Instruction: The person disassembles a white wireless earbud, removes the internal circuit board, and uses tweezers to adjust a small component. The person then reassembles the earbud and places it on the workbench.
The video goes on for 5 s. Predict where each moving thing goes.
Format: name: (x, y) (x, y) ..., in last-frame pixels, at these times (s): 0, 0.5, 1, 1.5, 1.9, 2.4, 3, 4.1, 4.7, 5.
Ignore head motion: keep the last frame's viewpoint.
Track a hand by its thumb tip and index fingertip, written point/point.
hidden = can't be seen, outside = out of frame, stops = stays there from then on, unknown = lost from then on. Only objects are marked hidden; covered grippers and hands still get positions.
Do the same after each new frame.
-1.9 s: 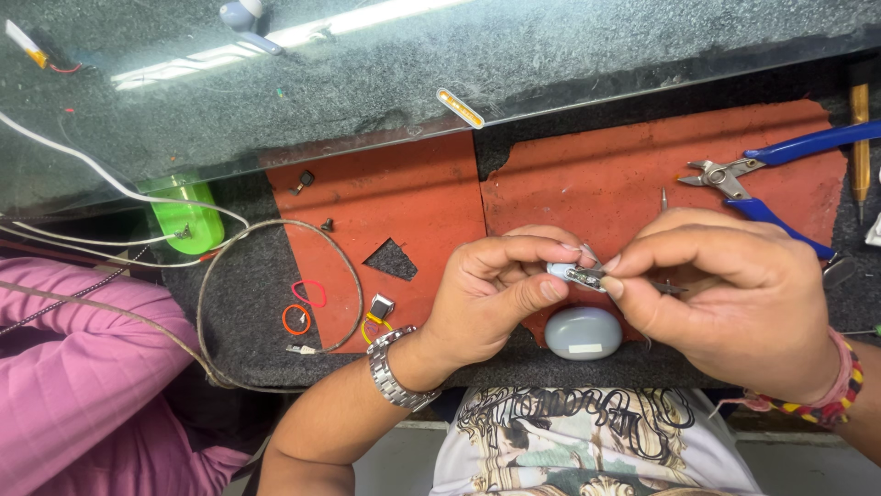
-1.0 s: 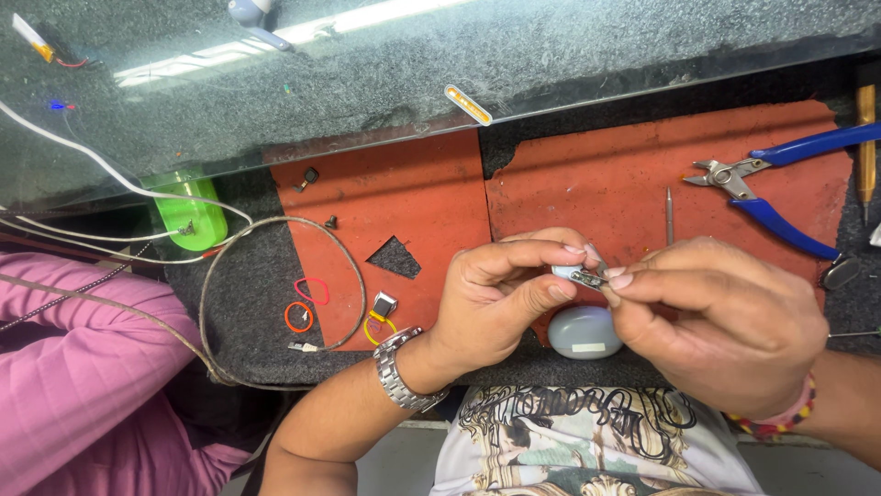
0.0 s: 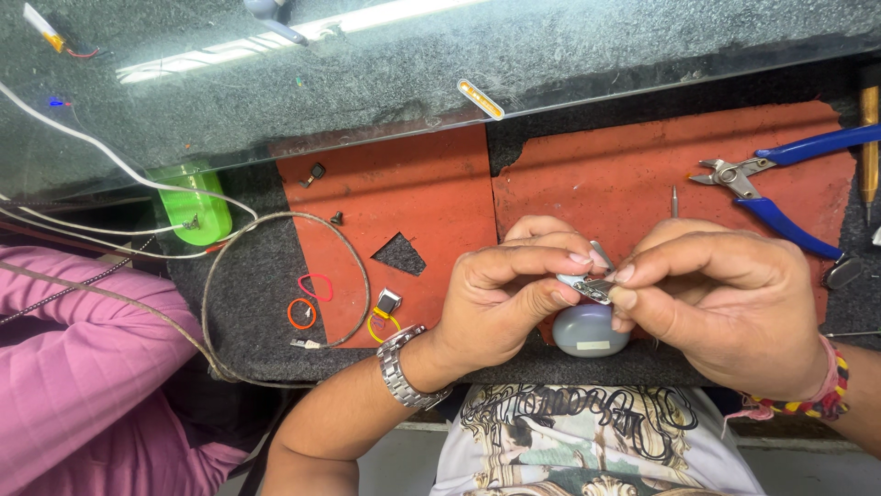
white wireless earbud: (578, 284) (576, 277) (574, 282) (577, 278) (569, 269) (571, 272) (571, 274) (566, 254) (574, 253) (577, 250)
small green circuit board: (593, 291) (588, 281) (590, 292) (592, 289) (594, 273) (590, 275) (608, 292) (584, 259) (599, 254) (597, 256)
flat metal blade: (603, 287) (600, 286) (597, 286) (610, 273) (623, 263) (641, 251) (648, 262) stops
left hand: (571, 297)/(582, 278) (574, 294)/(583, 265) (572, 297)/(582, 276) (572, 294)/(581, 265) (575, 292)/(569, 258) (578, 297)/(571, 261) (567, 298)/(569, 264) (555, 275)/(562, 245) (563, 282)/(557, 239) (558, 275)/(559, 243)
right hand: (631, 298)/(626, 282) (614, 305)/(628, 288) (625, 297)/(619, 281) (638, 281)/(642, 261) (658, 256)/(628, 259) (608, 283)/(618, 260) (613, 297)/(629, 276) (621, 278)/(604, 250) (607, 276)/(605, 248) (598, 278)/(609, 243)

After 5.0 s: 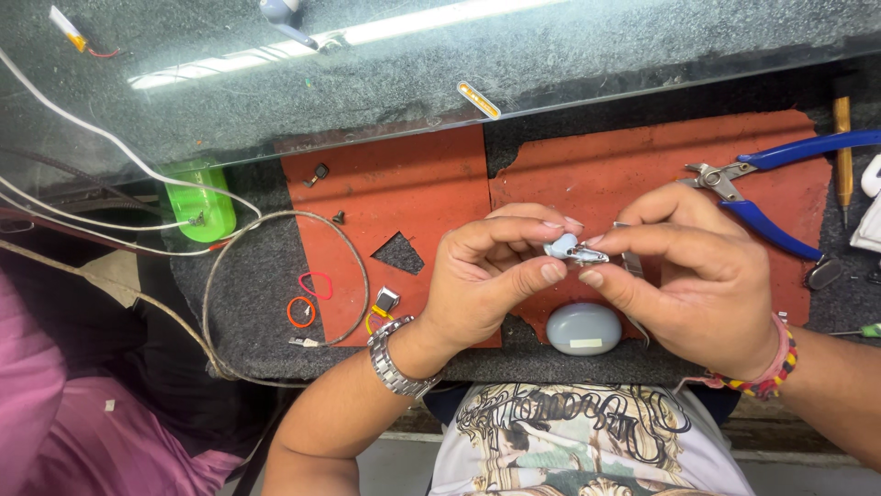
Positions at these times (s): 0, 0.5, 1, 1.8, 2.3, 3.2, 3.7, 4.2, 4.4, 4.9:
white wireless earbud: (570, 249) (572, 257) (570, 259) (579, 221) (573, 220) (582, 245) (582, 266) (585, 280) (587, 283) (586, 292)
small green circuit board: (589, 255) (591, 262) (590, 261) (598, 220) (589, 216) (594, 246) (606, 261) (624, 271) (633, 274) (640, 271)
flat metal blade: (630, 259) (632, 260) (627, 247) (621, 229) (617, 220) (588, 210) stops
left hand: (552, 273)/(553, 242) (561, 280)/(560, 251) (568, 284)/(560, 254) (553, 238)/(563, 208) (554, 243)/(556, 202) (568, 277)/(563, 257) (572, 299)/(564, 277) (575, 311)/(562, 293) (573, 315)/(564, 296) (569, 321)/(561, 305)
right hand: (590, 277)/(601, 243) (592, 273)/(611, 230) (591, 275)/(601, 247) (594, 233)/(601, 207) (595, 228)/(595, 189) (610, 280)/(614, 211) (612, 287)/(627, 247) (634, 289)/(654, 262) (643, 285)/(661, 260) (656, 275)/(666, 253)

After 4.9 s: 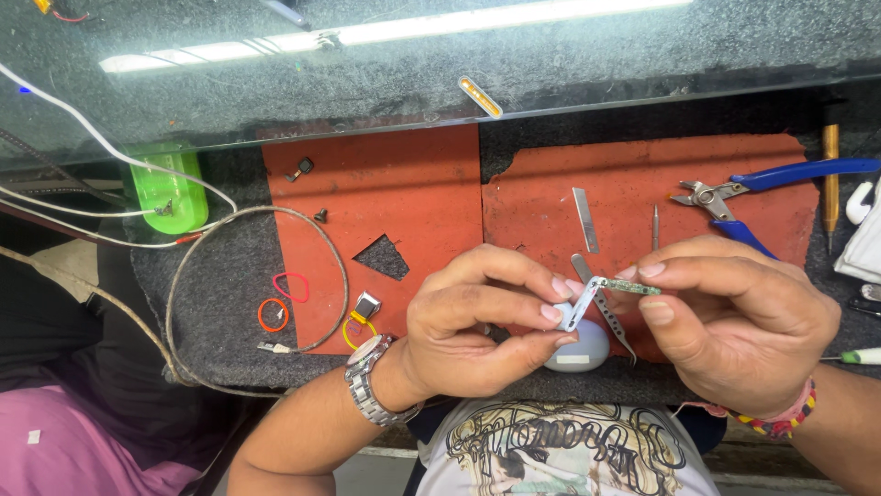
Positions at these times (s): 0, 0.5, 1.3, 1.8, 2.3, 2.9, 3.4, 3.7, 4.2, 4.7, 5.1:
small green circuit board: (632, 287) (635, 294) (639, 294) (635, 295) (636, 293) (634, 288) (633, 290) (632, 273) (625, 276) (622, 278) (719, 164)
right hand: (648, 291)/(658, 269) (655, 299)/(665, 276) (659, 304)/(663, 279) (660, 300)/(662, 280) (662, 298)/(663, 277) (662, 292)/(661, 271) (664, 293)/(660, 271) (673, 274)/(652, 273) (673, 275)/(646, 277) (668, 276)/(641, 278) (747, 190)/(757, 170)

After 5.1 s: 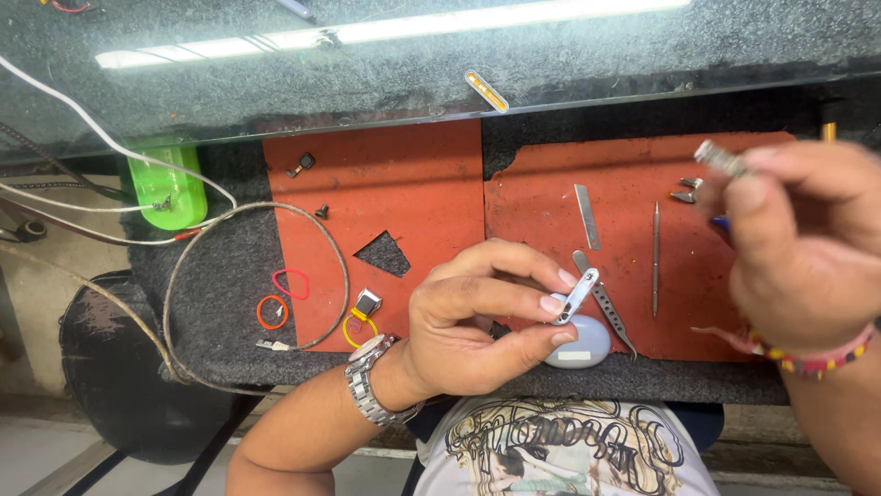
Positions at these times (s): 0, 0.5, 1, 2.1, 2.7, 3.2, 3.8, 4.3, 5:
white wireless earbud: (574, 298) (586, 309) (592, 313) (567, 265) (567, 272) (571, 282) (592, 301) (593, 303) (595, 308)
small green circuit board: (721, 160) (825, 12) (812, 36) stops
curved metal tweezers: (604, 302) (604, 302) (604, 302) (601, 295) (610, 297) (733, 256) (726, 362) (713, 374) (703, 364)
left hand: (560, 336)/(553, 310) (566, 342)/(560, 324) (562, 333)/(569, 325) (551, 282)/(579, 223) (551, 283)/(579, 242) (552, 284)/(568, 262) (573, 310)/(587, 281) (575, 308)/(586, 286) (578, 311)/(592, 282)
right hand: (746, 187)/(757, 167) (843, 97)/(845, 62) (639, 291)/(632, 263) (603, 316)/(630, 297) (603, 317)/(616, 296) (750, 260)/(777, 231) (650, 335)/(694, 340) (687, 348)/(664, 329) (681, 363)/(627, 324)

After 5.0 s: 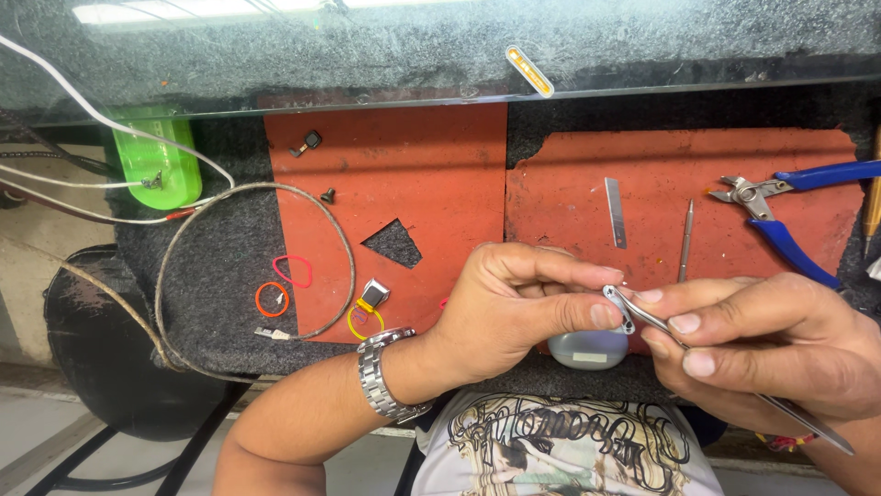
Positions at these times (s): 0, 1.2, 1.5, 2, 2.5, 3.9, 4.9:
white wireless earbud: (618, 310) (608, 307) (609, 307) (587, 277) (545, 284) (553, 301) (552, 296)
small green circuit board: outside outside outside (729, 201) (629, 294) (630, 312) (633, 309)
curved metal tweezers: (732, 375) outside outside (825, 289) (754, 346) (763, 352) (758, 335)
left hand: (599, 312)/(615, 282) (592, 316)/(606, 284) (592, 316)/(606, 284) (576, 279)/(593, 248) (586, 300)/(606, 293) (625, 334)/(621, 334) (615, 320)/(623, 319)
right hand: (704, 370)/(650, 328) outside (878, 119)/outside (750, 218)/(765, 199) (661, 297)/(677, 277) (652, 327)/(649, 299) (644, 306)/(637, 296)

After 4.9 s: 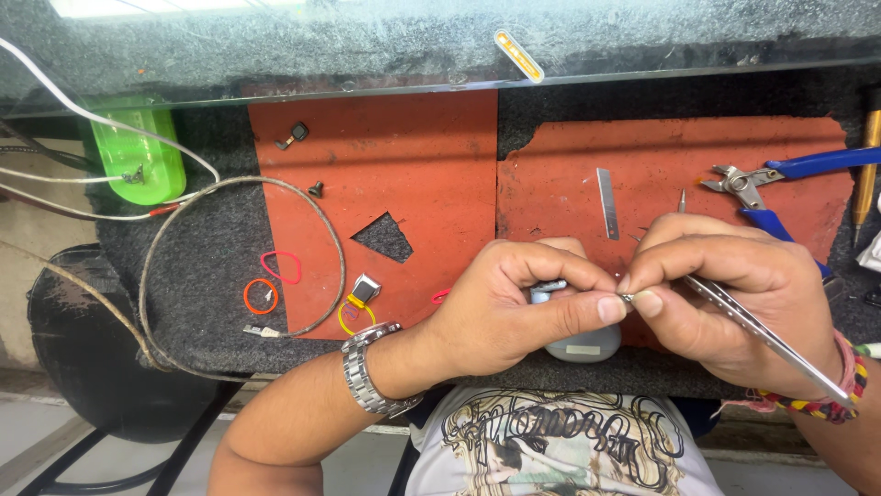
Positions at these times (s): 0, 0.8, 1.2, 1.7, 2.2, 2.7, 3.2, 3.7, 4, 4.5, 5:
white wireless earbud: (545, 289) (563, 288) (564, 289) (567, 290) (559, 292) (551, 293) (549, 294) (546, 297) stops
small green circuit board: (626, 299) (628, 291) (627, 293) (630, 296) (629, 298) (630, 291) (631, 292) (630, 293) (620, 292) (612, 297) (610, 289)
curved metal tweezers: (750, 325) (738, 322) (738, 330) (747, 330) (753, 328) (741, 324) (750, 329) (739, 328) (754, 282) (746, 348) (745, 345)
left hand: (608, 312)/(617, 311) (596, 298)/(615, 326) (599, 299)/(622, 327) (603, 298)/(623, 329) (601, 299)/(620, 334) (604, 297)/(623, 320) (608, 301)/(622, 314) (608, 305)/(625, 310) (601, 299)/(611, 317) (599, 307)/(605, 330) (595, 298)/(607, 319)
right hand: (638, 297)/(630, 287) (643, 286)/(638, 280) (637, 297)/(632, 280) (639, 292)/(630, 283) (644, 292)/(635, 283) (642, 288)/(634, 282) (639, 290)/(637, 278) (642, 294)/(636, 282) (738, 259)/(707, 263) (669, 325)/(724, 328) (664, 326)/(714, 329)

